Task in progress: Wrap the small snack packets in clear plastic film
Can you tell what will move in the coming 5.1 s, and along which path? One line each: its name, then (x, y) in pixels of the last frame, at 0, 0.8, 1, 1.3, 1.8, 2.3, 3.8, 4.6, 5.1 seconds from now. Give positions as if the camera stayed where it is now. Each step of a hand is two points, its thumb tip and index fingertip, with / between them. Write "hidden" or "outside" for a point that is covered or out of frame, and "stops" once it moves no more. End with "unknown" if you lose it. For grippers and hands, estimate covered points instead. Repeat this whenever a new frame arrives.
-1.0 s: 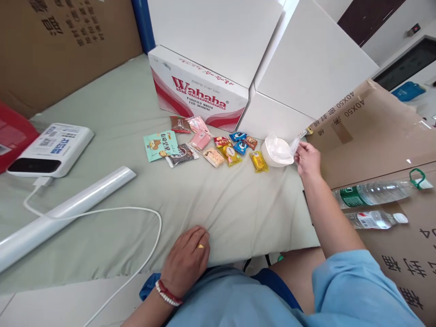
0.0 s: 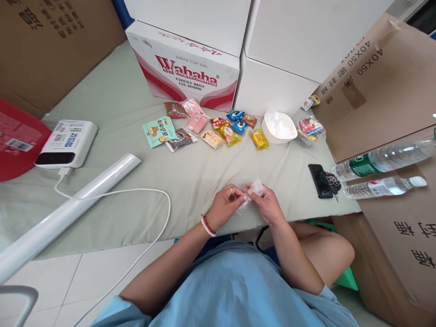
clear plastic film sheet: (251, 193) (240, 193) (241, 194) (245, 191) (247, 195) (229, 196) (233, 197) (238, 196) (231, 194)
left hand: (248, 196)/(243, 199) (234, 184)/(231, 188) (231, 183)/(228, 187) (213, 174)/(208, 180) (210, 175)/(204, 179) (205, 179)/(200, 183) (218, 188)/(217, 173) (221, 188)/(216, 174) (218, 165)/(215, 154)
right hand: (247, 192)/(246, 188) (259, 189)/(259, 187) (252, 193)/(254, 188) (275, 188)/(275, 188) (284, 187)/(281, 188) (251, 185)/(251, 189) (249, 210)/(249, 188) (254, 172)/(254, 158) (252, 221)/(248, 201)

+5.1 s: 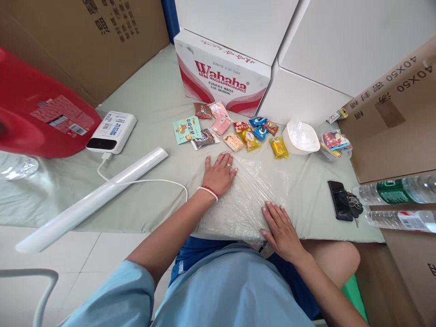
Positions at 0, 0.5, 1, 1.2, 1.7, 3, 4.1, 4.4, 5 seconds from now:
clear plastic film sheet: (245, 198) (259, 202) (257, 201) (259, 199) (249, 202) (254, 201) (255, 200) stops
beige snack packet: (234, 142) (234, 142) (246, 138) (252, 138) (263, 195) (258, 197) hidden hidden hidden
red snack packet: (241, 127) (241, 127) (241, 127) (241, 127) (241, 127) (258, 159) (260, 198) (255, 198) (256, 188)
left hand: (237, 168)/(235, 156) (248, 185)/(249, 172) (248, 185)/(249, 172) (248, 184)/(249, 171) (246, 183)/(249, 171) stops
right hand: (263, 230)/(262, 209) (274, 175)/(270, 169) (243, 144)/(244, 131) (247, 143)/(250, 134) (265, 203)/(263, 188) (262, 150)/(258, 150) (271, 206)/(266, 190) (259, 205)/(253, 187) (252, 198)/(253, 175)

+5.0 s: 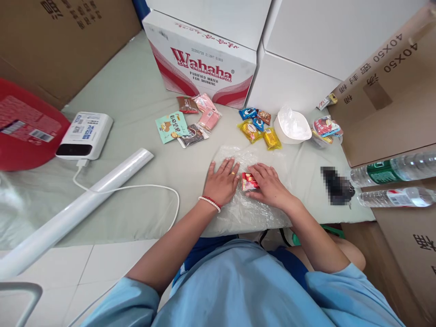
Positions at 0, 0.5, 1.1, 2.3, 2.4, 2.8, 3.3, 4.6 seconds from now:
clear plastic film sheet: (249, 191) (246, 191) (249, 189) (250, 174) (249, 173) (252, 172) (254, 174) (251, 182)
red snack packet: (250, 182) (248, 180) (252, 181) (253, 181) (253, 181) (260, 181) (260, 180) (247, 180)
left hand: (238, 176)/(240, 164) (236, 175)/(237, 162) (207, 209)/(226, 199) (216, 172)/(214, 177) (210, 171)/(209, 171) (260, 191)/(265, 183) (261, 186)/(260, 179) (242, 181)/(231, 166)
right hand: (247, 192)/(245, 169) (251, 188)/(247, 171) (266, 209)/(263, 182) (281, 171)/(278, 174) (281, 171)/(278, 171) (265, 156)/(261, 151) (254, 156)/(255, 156) (260, 186)/(252, 183)

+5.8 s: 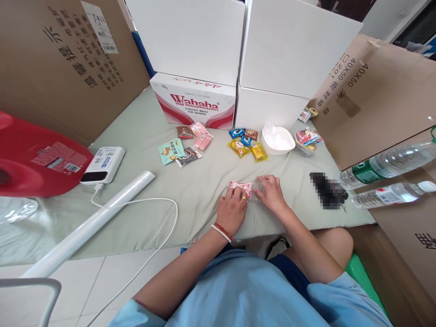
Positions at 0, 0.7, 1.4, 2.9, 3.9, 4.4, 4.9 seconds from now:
clear plastic film sheet: (247, 190) (236, 187) (248, 195) hidden (315, 138) (313, 140) (318, 139)
red snack packet: (242, 190) (236, 186) (249, 195) hidden (317, 139) (313, 141) (319, 139)
left hand: (245, 201)/(245, 193) (239, 203)/(245, 191) (245, 196)/(247, 189) (209, 218)/(213, 215) stops
right hand: (255, 190)/(256, 184) (240, 182)/(240, 185) (253, 192)/(249, 189) unknown

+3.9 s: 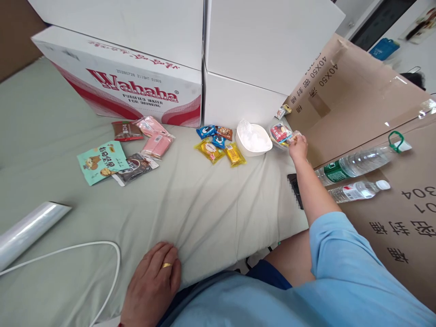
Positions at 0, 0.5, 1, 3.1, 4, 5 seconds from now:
clear plastic film sheet: hidden hidden hidden (257, 135) (218, 196) (226, 207)
left hand: (175, 256)/(181, 251) (174, 257)/(181, 252) (174, 258)/(181, 253) (174, 259)/(181, 251) (218, 196)/(211, 192) (210, 195)/(202, 200)
right hand: (292, 141)/(294, 135) (284, 146)/(289, 138) (291, 145)/(300, 135) (262, 133)/(260, 132) (234, 198)/(236, 197) (252, 196)/(253, 197)

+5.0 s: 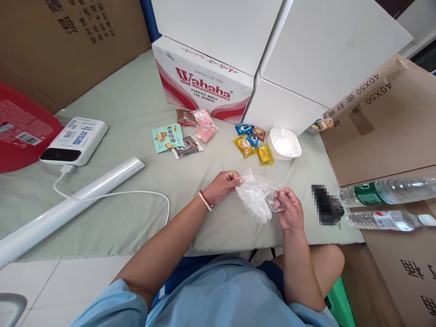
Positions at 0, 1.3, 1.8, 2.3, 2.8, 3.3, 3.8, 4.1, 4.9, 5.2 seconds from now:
clear plastic film sheet: (255, 195) (240, 178) (235, 178) (258, 189) (255, 187) (265, 189) (254, 182) (253, 185) (245, 206) (247, 202)
crumpled clear plastic film: (275, 201) (315, 144) hidden hidden hidden hidden hidden hidden hidden hidden
left hand: (246, 180)/(235, 184) (233, 167)/(228, 169) (227, 161)/(222, 167) (240, 178)/(232, 177) (242, 174)/(237, 187) (237, 175)/(233, 189) (238, 169)/(237, 181) (234, 167)/(235, 179) (220, 198)/(222, 187) (219, 216)/(227, 195)
right hand: (280, 192)/(279, 194) (303, 145)/(309, 142) (246, 191)/(251, 176) (287, 187)/(287, 185) (280, 192)/(277, 181) (306, 190)/(305, 190) (288, 187)/(283, 185) (274, 193)/(278, 187) (263, 200)/(268, 186) (275, 203)/(279, 191)

